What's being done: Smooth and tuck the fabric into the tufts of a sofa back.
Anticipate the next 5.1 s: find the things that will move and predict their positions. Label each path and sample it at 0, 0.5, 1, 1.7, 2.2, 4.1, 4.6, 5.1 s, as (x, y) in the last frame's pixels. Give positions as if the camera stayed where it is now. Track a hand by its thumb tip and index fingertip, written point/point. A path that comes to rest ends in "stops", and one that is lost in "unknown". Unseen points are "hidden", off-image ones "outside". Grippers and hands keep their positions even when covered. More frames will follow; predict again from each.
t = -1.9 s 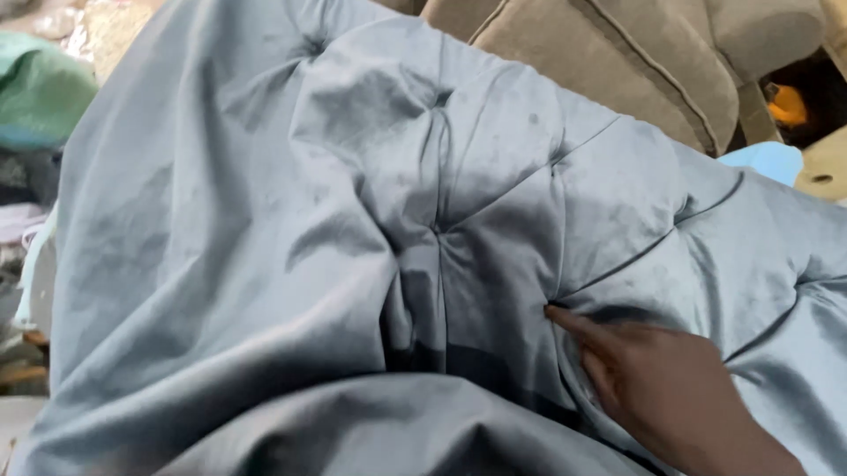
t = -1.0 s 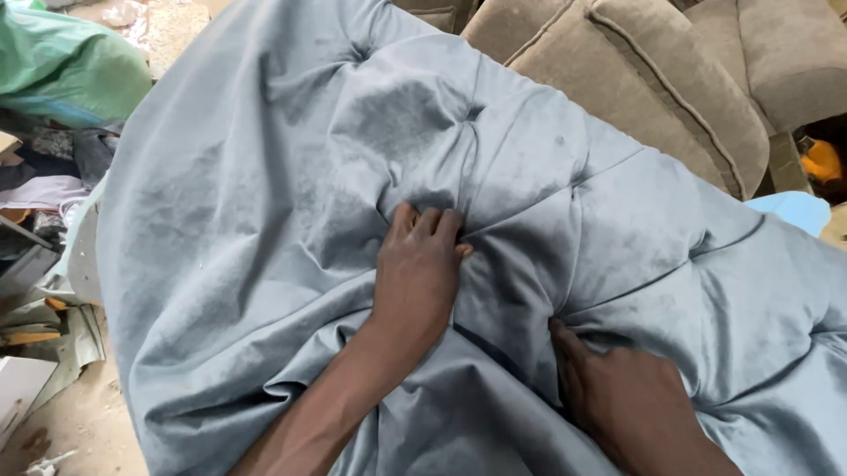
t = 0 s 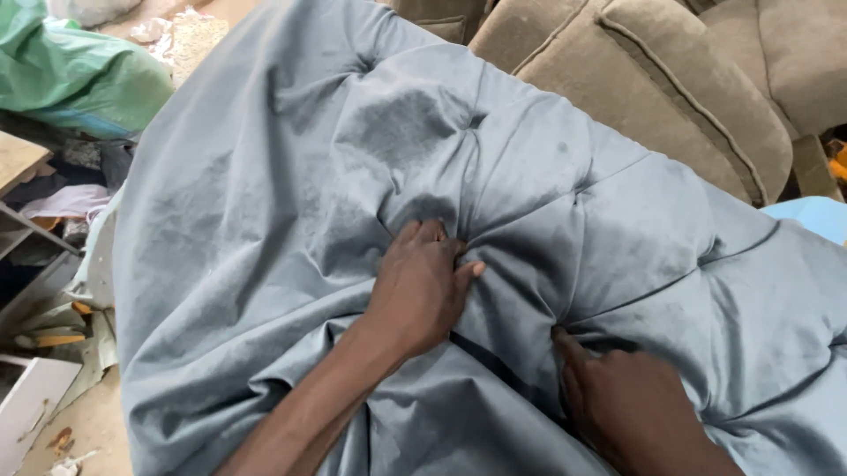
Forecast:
blue-grey velvet fabric: (483, 254) (502, 243) (489, 288) (500, 270) (500, 277) (467, 177) (477, 199) (493, 222)
left hand: (482, 262)/(461, 263) (506, 250)/(468, 248) (573, 187)/(562, 198) (589, 240)/(548, 207) (596, 222)/(565, 209) (458, 118)/(453, 120) (460, 186)/(460, 172) (482, 172)/(462, 170)
right hand: (563, 369)/(553, 330) (593, 330)/(571, 312) (607, 192)/(594, 182) (778, 302)/(758, 261) (694, 296)/(690, 250) (467, 282)/(458, 277) (436, 256)/(431, 245) (439, 270)/(455, 242)

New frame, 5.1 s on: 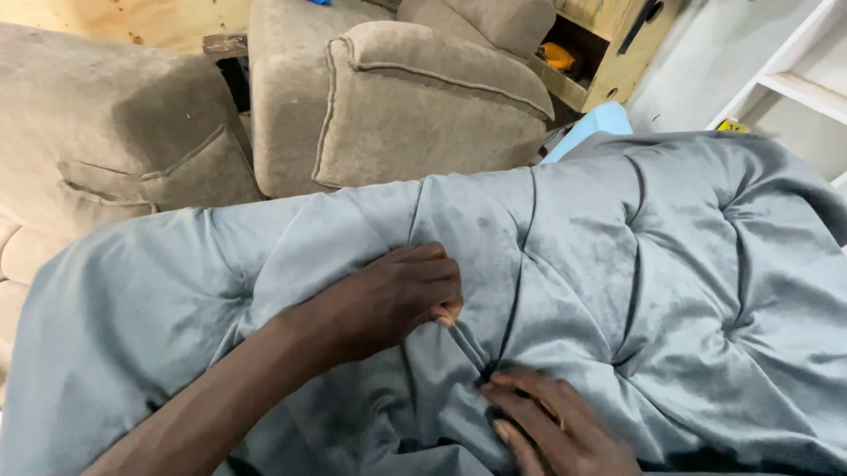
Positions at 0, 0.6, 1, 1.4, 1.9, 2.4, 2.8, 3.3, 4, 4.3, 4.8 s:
blue-grey velvet fabric: (503, 341) (500, 337) (505, 338) (508, 338) (495, 335) (491, 335) (495, 334) (492, 333) (498, 330) (489, 332) (489, 330)
left hand: (457, 309)/(438, 321) (477, 340)/(457, 341) (481, 364)/(471, 360) (483, 354)/(470, 352) (415, 270)/(410, 274) (433, 287)/(418, 291) (419, 277)/(400, 285) (412, 290)/(408, 286) (473, 349)/(416, 275) (503, 385)/(427, 267) (483, 372)/(427, 261)
right hand: (496, 421)/(483, 383) (493, 409)/(484, 372) (497, 411)/(493, 396) (502, 417)/(494, 405) (497, 413)/(487, 384) (495, 405)/(488, 384) (497, 406)/(494, 387) (498, 417)/(489, 387) (515, 421)/(500, 364) (587, 306)/(577, 255) (542, 270)/(512, 226)

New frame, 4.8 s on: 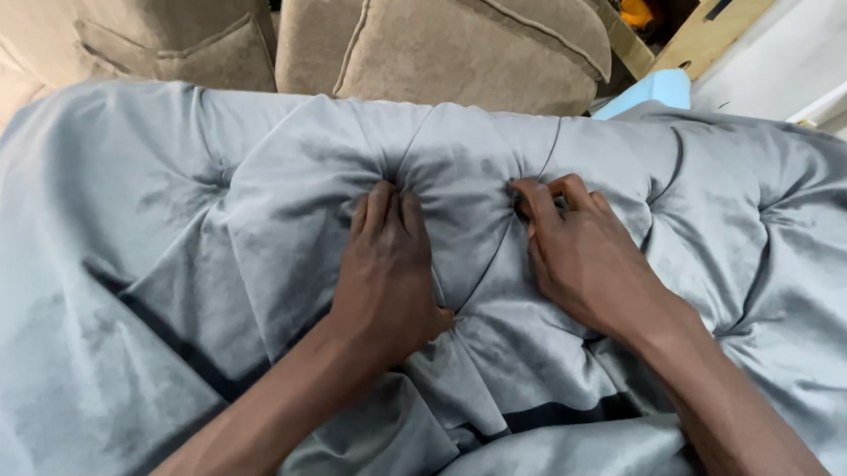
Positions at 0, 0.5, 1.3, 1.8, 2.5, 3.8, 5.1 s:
blue-grey velvet fabric: (463, 284) (434, 353) (421, 320) (415, 314) (402, 324) (416, 311) (424, 320)
left hand: (448, 324)/(415, 199) (432, 315)/(383, 235) (348, 318)/(340, 322) (324, 343)/(326, 351) (245, 346)/(264, 342) (345, 347)/(321, 328) (337, 286)/(395, 216)
right hand: (535, 235)/(515, 181) (492, 272)/(452, 228) (390, 210)/(377, 198) (395, 204)/(388, 175) (393, 214)/(389, 180) (408, 200)/(387, 196) (475, 375)/(444, 349)

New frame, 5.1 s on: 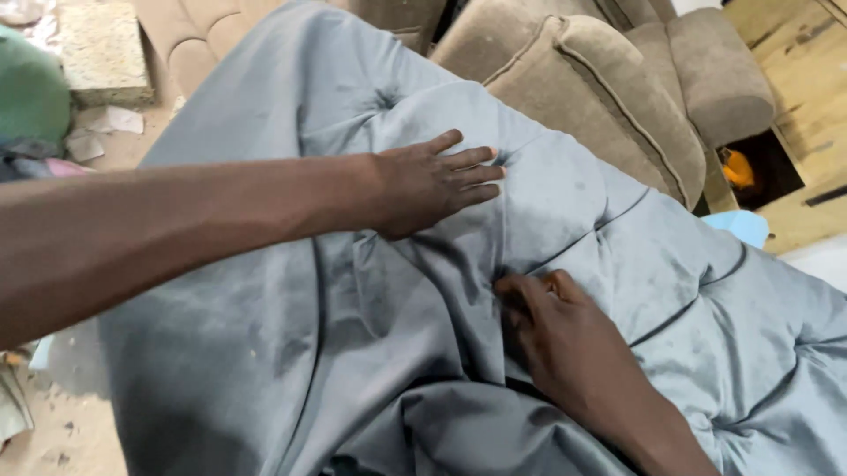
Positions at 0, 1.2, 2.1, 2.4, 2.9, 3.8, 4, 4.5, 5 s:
blue-grey velvet fabric: (483, 271) (458, 256) (447, 208) (448, 202) (450, 207) (450, 213) (452, 222) (450, 210) (467, 206)
left hand: (420, 223)/(494, 189) (392, 184)/(403, 167) (368, 128)/(386, 127) (382, 97)/(370, 112) (374, 97)/(373, 107) (371, 117)/(372, 115) (370, 128)/(373, 118) (304, 259)/(305, 262) (282, 253)/(267, 253)
right hand: (513, 317)/(496, 289) (493, 326)/(488, 288) (363, 244)/(381, 236) (377, 251)/(386, 257) (346, 266)/(384, 251) (349, 268)/(392, 247) (360, 270)/(397, 256) (376, 243)/(389, 226) (386, 247)/(428, 236)

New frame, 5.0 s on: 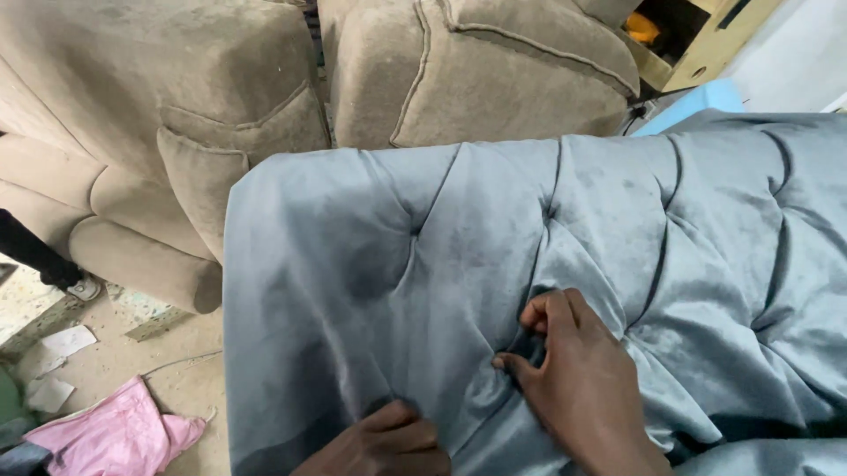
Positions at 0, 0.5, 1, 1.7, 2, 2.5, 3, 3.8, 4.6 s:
blue-grey velvet fabric: (562, 284) (565, 283) (559, 311) (554, 302) (560, 302) (571, 313) (583, 310) (567, 312) (548, 257)
left hand: (445, 467)/(423, 470) (428, 281)/(435, 259) (401, 231)/(404, 256) (411, 251)/(413, 253) (428, 269)/(405, 256) (469, 303)/(407, 260) (496, 343)/(434, 238) (506, 360)/(439, 254) (350, 181)/(361, 184)
right hand: (501, 363)/(534, 328) (499, 361)/(526, 328) (485, 404)/(497, 366) (497, 421)/(500, 390) (489, 409)/(504, 393) (495, 407)/(499, 371) (504, 426)/(500, 371) (507, 392)/(494, 348) (464, 323)/(459, 304)

